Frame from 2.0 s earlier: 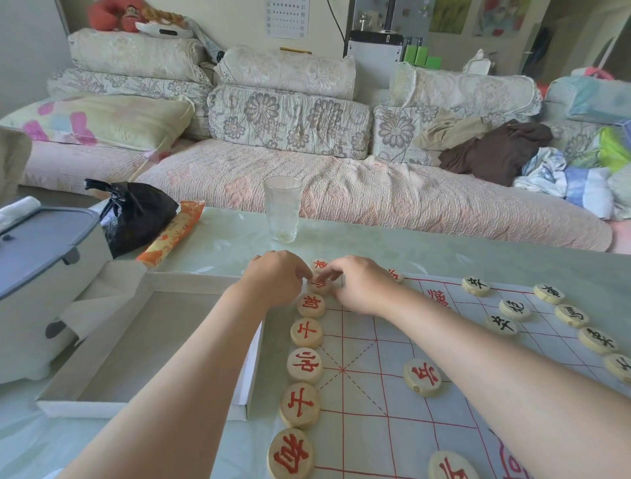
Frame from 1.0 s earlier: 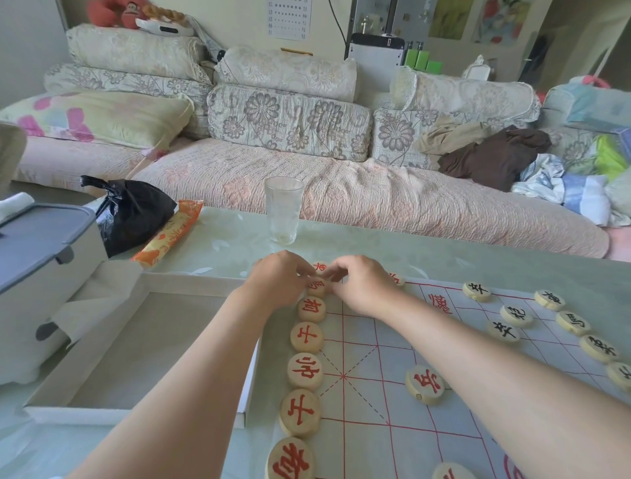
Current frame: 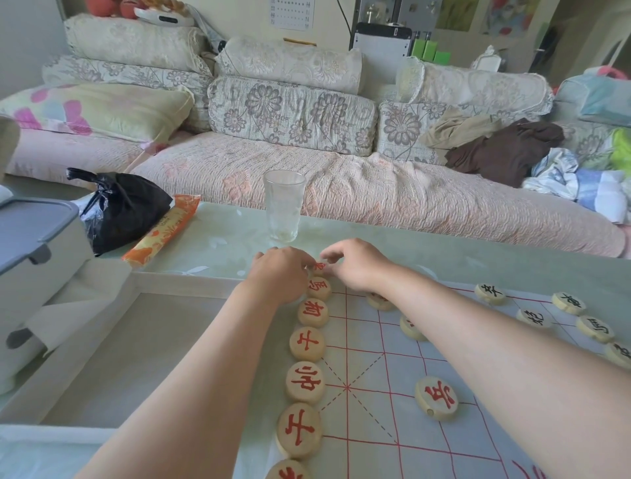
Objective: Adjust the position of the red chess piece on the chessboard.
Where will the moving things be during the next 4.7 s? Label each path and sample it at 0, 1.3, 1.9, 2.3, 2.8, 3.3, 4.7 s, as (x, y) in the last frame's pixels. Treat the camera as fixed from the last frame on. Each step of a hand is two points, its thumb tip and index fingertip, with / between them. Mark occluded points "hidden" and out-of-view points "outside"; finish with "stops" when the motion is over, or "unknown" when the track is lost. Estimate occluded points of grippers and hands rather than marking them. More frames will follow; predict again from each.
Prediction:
left hand: (303, 263)/(315, 257) (385, 310)/(381, 281) (389, 310)/(384, 272) (401, 330)/(405, 314) (405, 334)/(414, 314) (411, 333)/(413, 310) (434, 420)/(424, 382)
right hand: (319, 265)/(320, 255) (398, 284)/(398, 256) (399, 280)/(405, 251) (442, 330)/(406, 305) (417, 334)/(408, 300) (421, 333)/(408, 300) (451, 417)/(419, 363)

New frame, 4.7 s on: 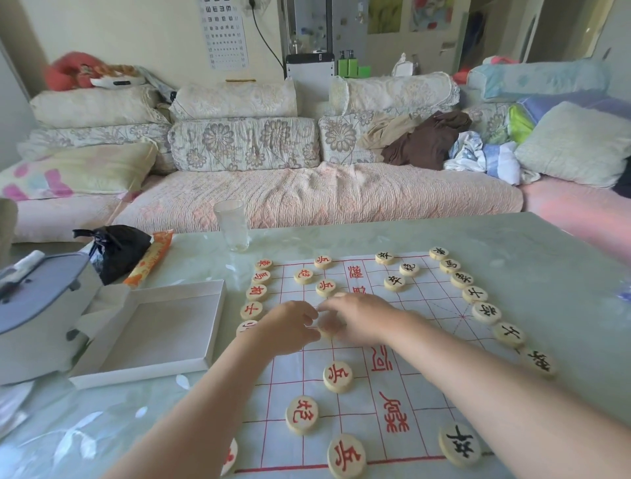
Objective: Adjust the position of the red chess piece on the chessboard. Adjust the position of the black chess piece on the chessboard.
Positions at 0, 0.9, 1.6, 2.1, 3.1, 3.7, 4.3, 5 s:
left hand: (319, 331)/(319, 314) (326, 334)/(327, 312) (329, 335)/(323, 308) (403, 346)/(401, 318) (429, 375)/(429, 346) (442, 384)/(427, 351) (448, 378)/(436, 359) (491, 474)/(478, 405)
right hand: (331, 328)/(316, 305) (326, 333)/(318, 307) (325, 333)/(316, 304) (425, 339)/(408, 328) (426, 374)/(416, 346) (438, 384)/(430, 361) (501, 366)/(461, 349) (491, 411)/(469, 369)

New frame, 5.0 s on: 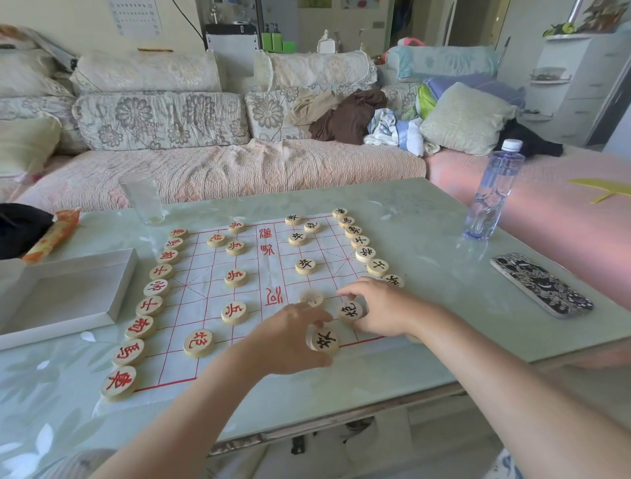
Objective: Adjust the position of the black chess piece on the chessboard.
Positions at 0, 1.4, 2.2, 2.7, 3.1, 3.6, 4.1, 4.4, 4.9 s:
left hand: (334, 354)/(334, 313) (331, 355)/(326, 321) (400, 329)/(398, 307) (409, 334)/(407, 312) (388, 297)/(401, 283) (397, 304)/(397, 297) (400, 307)/(396, 285) (407, 306)/(396, 285) (394, 306)/(394, 284)
right hand: (346, 318)/(337, 292) (343, 318)/(332, 295) (423, 316)/(414, 303) (418, 336)/(421, 316) (409, 297)/(415, 300) (406, 303)/(409, 298) (408, 302)/(408, 294) (407, 308)/(407, 294) (409, 300)/(406, 291)

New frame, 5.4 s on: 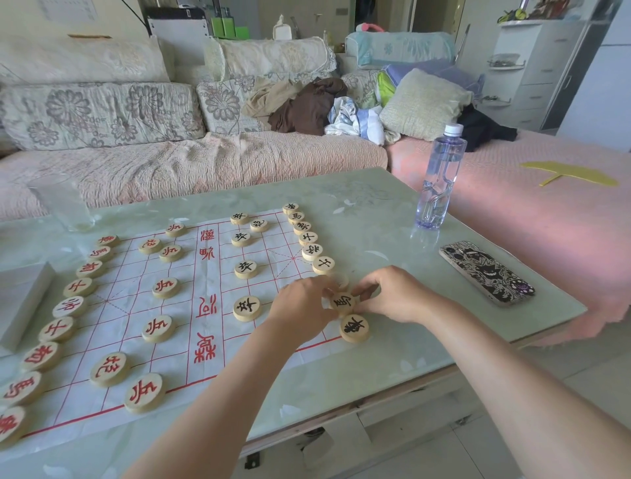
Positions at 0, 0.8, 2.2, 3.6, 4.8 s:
left hand: (339, 309)/(337, 285) (319, 282)/(328, 269) (311, 269)/(316, 260) (299, 251)/(304, 244) (293, 244)/(294, 233)
right hand: (351, 309)/(352, 296) (342, 282)/(331, 264) (339, 264)/(323, 249) (323, 250)/(315, 235) (329, 235)/(320, 225)

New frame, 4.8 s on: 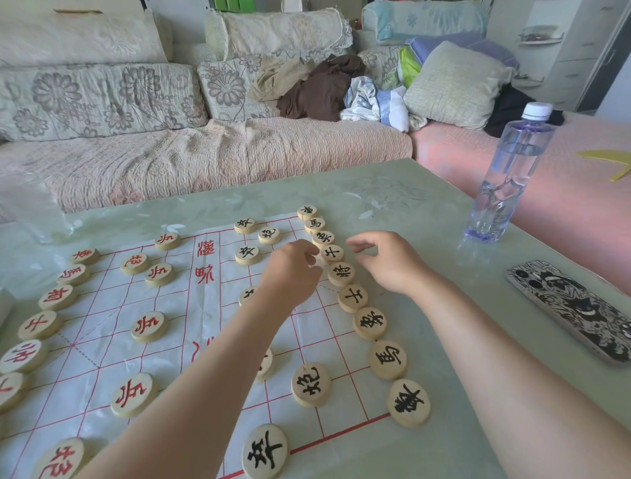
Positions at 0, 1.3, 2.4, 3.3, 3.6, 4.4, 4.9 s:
left hand: (314, 265)/(314, 249) (312, 252)/(315, 237) (325, 287)/(324, 263) (305, 245)/(308, 235) (307, 232)/(320, 222) (318, 237)/(315, 226) (303, 235)/(301, 217)
right hand: (359, 253)/(347, 239) (334, 249)/(329, 232) (349, 268)/(338, 259) (350, 232)/(338, 224) (328, 232)/(324, 225) (329, 236)/(318, 225) (337, 224)/(325, 212)

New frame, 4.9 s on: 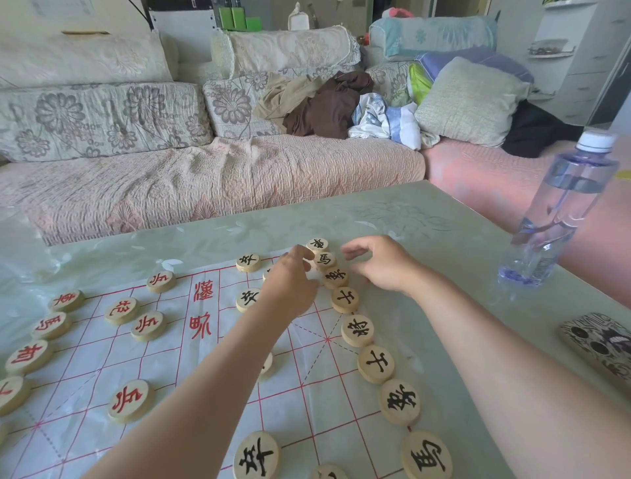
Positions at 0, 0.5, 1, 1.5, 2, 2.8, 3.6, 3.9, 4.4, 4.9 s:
left hand: (314, 278)/(311, 255) (303, 268)/(320, 253) (310, 260)/(322, 244) (317, 262)/(321, 249) (316, 261)/(318, 247) (301, 246)/(311, 239) (314, 248)/(312, 232) (312, 251)/(311, 231) (236, 262)/(251, 258) (253, 309)/(253, 278)
right hand: (353, 263)/(339, 250) (324, 259)/(329, 248) (329, 253)/(332, 247) (328, 250)/(325, 247) (328, 259)/(320, 247) (339, 241)/(318, 227) (324, 242)/(319, 223) (325, 241)/(320, 224) (290, 258)/(261, 252) (265, 276)/(262, 264)

